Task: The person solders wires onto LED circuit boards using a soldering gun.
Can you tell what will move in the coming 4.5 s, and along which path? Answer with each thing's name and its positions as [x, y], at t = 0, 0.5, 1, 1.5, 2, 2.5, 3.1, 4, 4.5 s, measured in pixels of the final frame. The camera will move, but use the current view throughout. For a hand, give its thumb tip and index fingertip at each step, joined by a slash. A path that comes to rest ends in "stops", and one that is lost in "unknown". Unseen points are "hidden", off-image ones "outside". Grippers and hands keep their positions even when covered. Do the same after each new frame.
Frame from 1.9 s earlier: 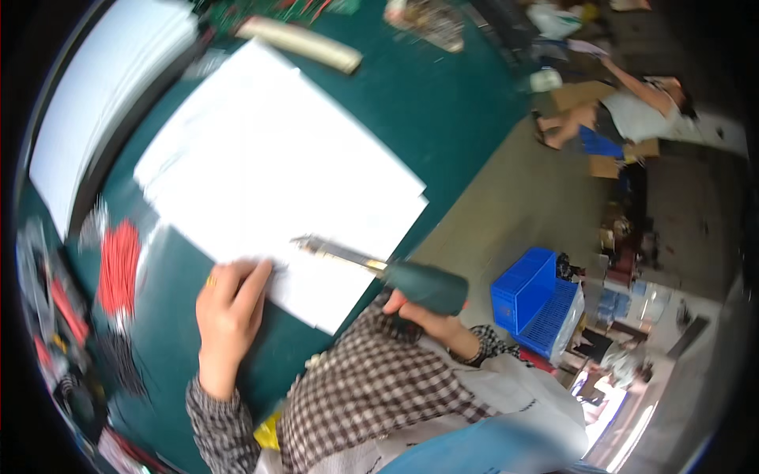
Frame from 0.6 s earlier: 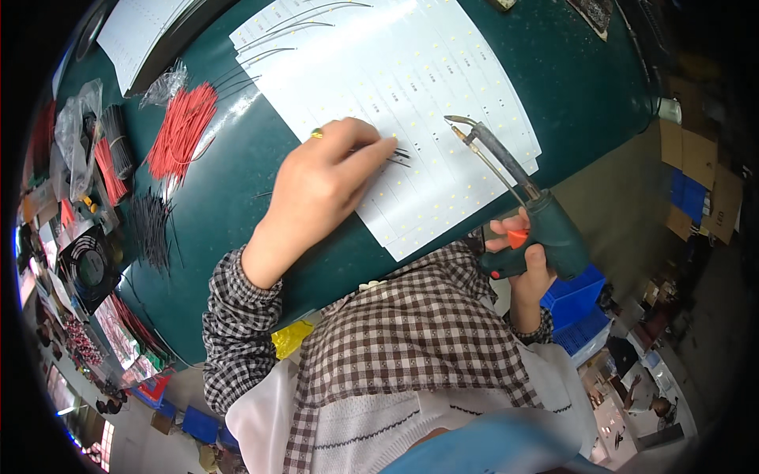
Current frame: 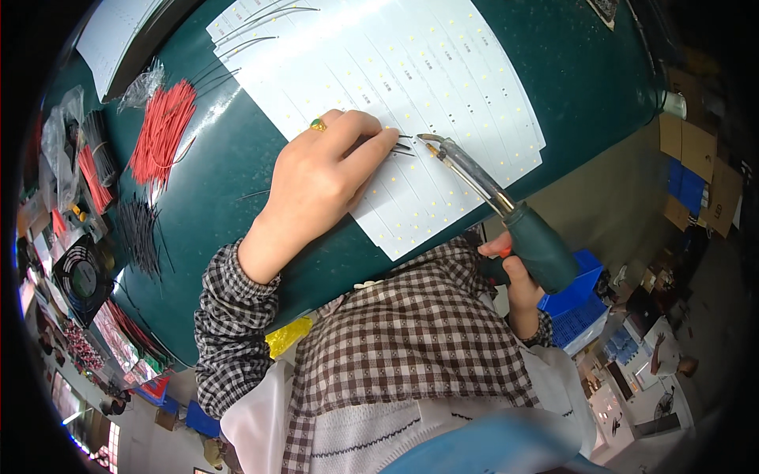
green soldering gun: [525, 230] [520, 227] [534, 233] [512, 200] [518, 202] [561, 211] [554, 224] [541, 221] [552, 220]
small bunch of black wires: [400, 146] [401, 147] [404, 144] [335, 131] [338, 122] [388, 128] [420, 134] stops
left hand: [370, 157]/[389, 134] [370, 160]/[388, 136] [367, 159]/[389, 138] [325, 139]/[353, 120] [321, 133]/[354, 112] [360, 138]/[384, 115] [405, 135]/[419, 118] stops
right hand: [500, 262]/[500, 223] [495, 260]/[493, 238] [504, 266]/[493, 237] [490, 223]/[493, 205] [499, 222]/[502, 198] [549, 237]/[534, 197] [540, 257]/[530, 215] [517, 253]/[516, 216] [533, 254]/[521, 213]

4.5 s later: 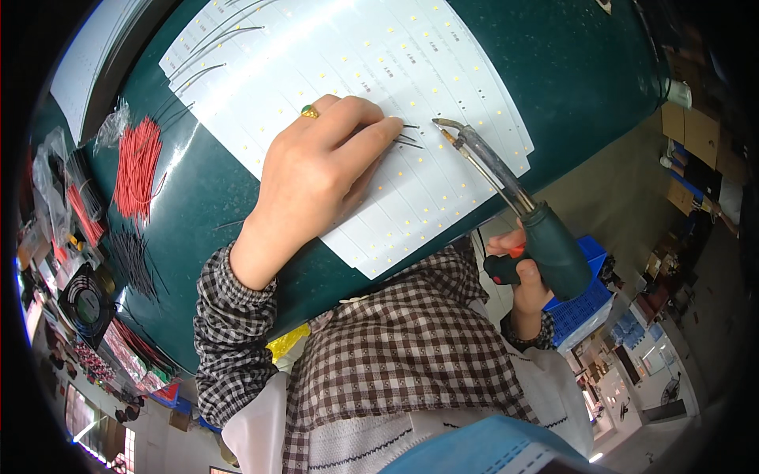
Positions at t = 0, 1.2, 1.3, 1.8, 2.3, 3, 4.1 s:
green soldering gun: [543, 228] [552, 223] [551, 222] [548, 218] [555, 217] [594, 155] [580, 153]
small bunch of black wires: [406, 137] [439, 116] [440, 117] [436, 117] [435, 113] [387, 95] [387, 95]
left hand: [374, 149]/[392, 126] [410, 124]/[433, 98] [411, 125]/[434, 99] [399, 120]/[434, 98] [396, 116]/[430, 95] [146, 241]/[138, 227] [180, 161]/[171, 154]
right hand: [521, 266]/[511, 217] [521, 257]/[521, 214] [521, 255]/[520, 214] [520, 252]/[516, 216] [532, 253]/[523, 204] [584, 179]/[568, 138] [564, 180]/[555, 139]

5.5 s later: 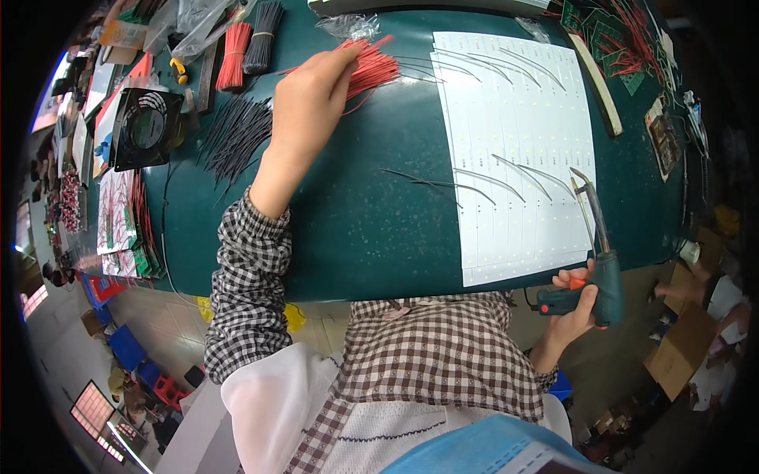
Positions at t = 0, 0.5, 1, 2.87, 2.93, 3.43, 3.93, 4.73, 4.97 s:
green soldering gun: [606, 273] [609, 271] [610, 270] [556, 190] [555, 189] [555, 197] [563, 193] [587, 197] [586, 198]
small bunch of red wires: [370, 46] [378, 92] hidden [441, 127] [441, 127] [442, 129] [442, 129] [472, 126] [472, 130]
left hand: [350, 66]/[356, 50] [377, 107]/[387, 93] [382, 113]/[378, 113] [419, 139]/[430, 115] [419, 138]/[430, 114] [418, 142]/[430, 115] [416, 143]/[430, 116] [450, 139]/[463, 113] [450, 143]/[463, 115]
right hand: [591, 287]/[591, 260] [593, 287]/[592, 259] [595, 286]/[593, 258] [540, 215]/[532, 217] [539, 215]/[531, 216] [535, 226]/[531, 220] [545, 220]/[536, 219] [571, 222]/[560, 211] [570, 224]/[557, 218]

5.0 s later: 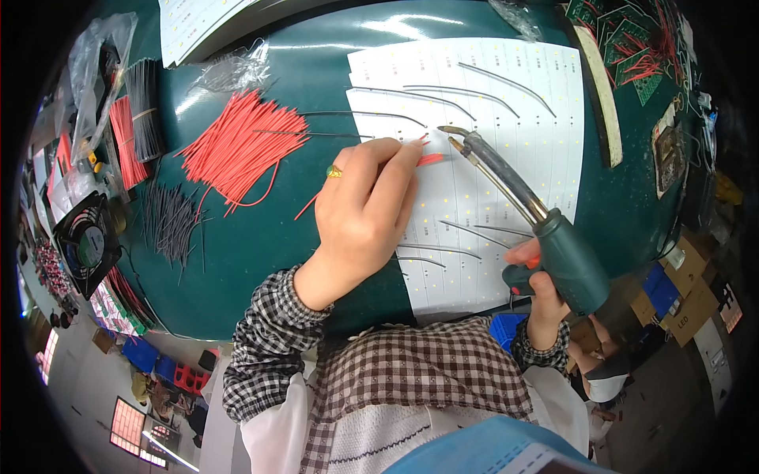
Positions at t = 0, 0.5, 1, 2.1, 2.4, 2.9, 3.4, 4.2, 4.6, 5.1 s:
green soldering gun: [559, 237] [548, 237] [544, 238] [577, 233] [567, 231] [565, 232] [572, 232] [621, 225] [604, 223] [581, 222]
small bunch of red wires: [428, 159] [429, 161] [427, 162] [460, 157] [459, 156] [461, 157] [460, 155] [482, 133] [478, 139] [475, 144]
left hand: [402, 172]/[415, 146] [404, 172]/[413, 149] [403, 172]/[412, 150] [434, 167]/[451, 143] [434, 166]/[452, 142] [434, 166]/[450, 143] [433, 166]/[449, 143] [444, 160]/[476, 116] [448, 158]/[470, 129] [448, 159]/[465, 136]
right hand: [531, 277]/[524, 245] [523, 277]/[515, 246] [519, 280]/[516, 241] [557, 272]/[547, 234] [547, 270]/[538, 237] [539, 270]/[537, 233] [551, 273]/[541, 240] [607, 261]/[593, 204] [592, 260]/[573, 213] [563, 260]/[551, 229]

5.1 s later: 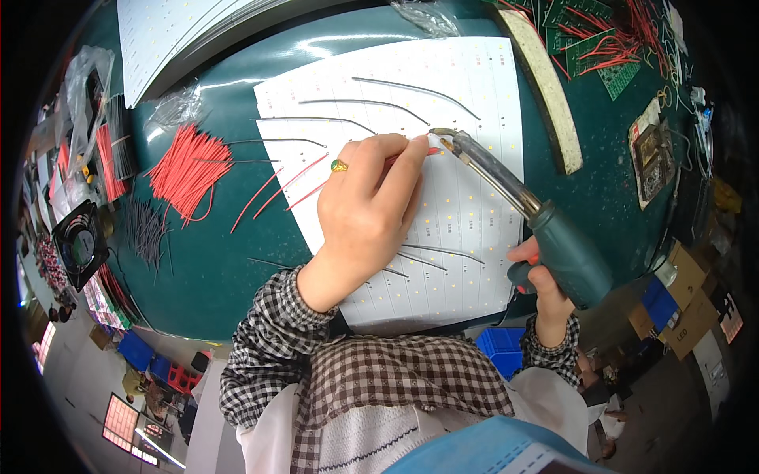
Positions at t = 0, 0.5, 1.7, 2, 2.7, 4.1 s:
green soldering gun: [554, 231] [558, 232] [576, 242] [575, 238] [583, 248] [474, 315]
small bunch of red wires: [433, 150] hidden [467, 145] [467, 143] [466, 144] [369, 249]
right hand: [530, 272]/[523, 239] [530, 274]/[523, 240] [553, 275]/[545, 242] [548, 272]/[540, 245] [558, 278]/[552, 239] [444, 344]/[450, 314]

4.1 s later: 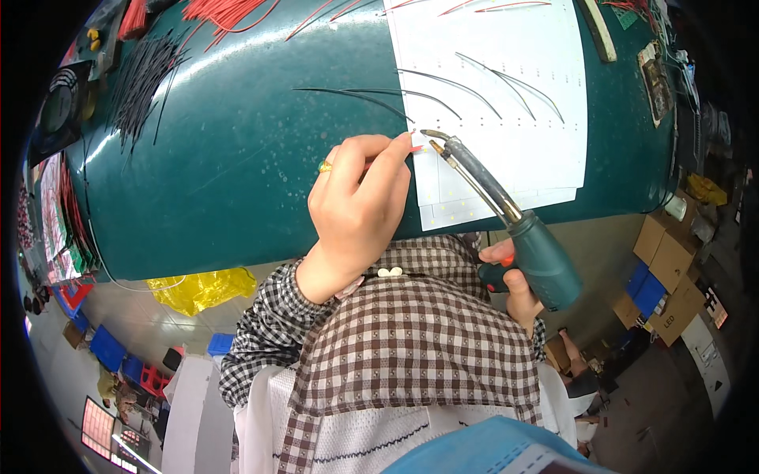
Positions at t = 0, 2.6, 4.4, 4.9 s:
green soldering gun: [533, 237] [543, 214] [541, 217] [565, 215]
small bunch of red wires: [416, 149] hidden [430, 123] [432, 121]
right hand: [505, 274]/[498, 246] [524, 251]/[508, 225] [518, 248]/[510, 228] [546, 248]/[530, 206]

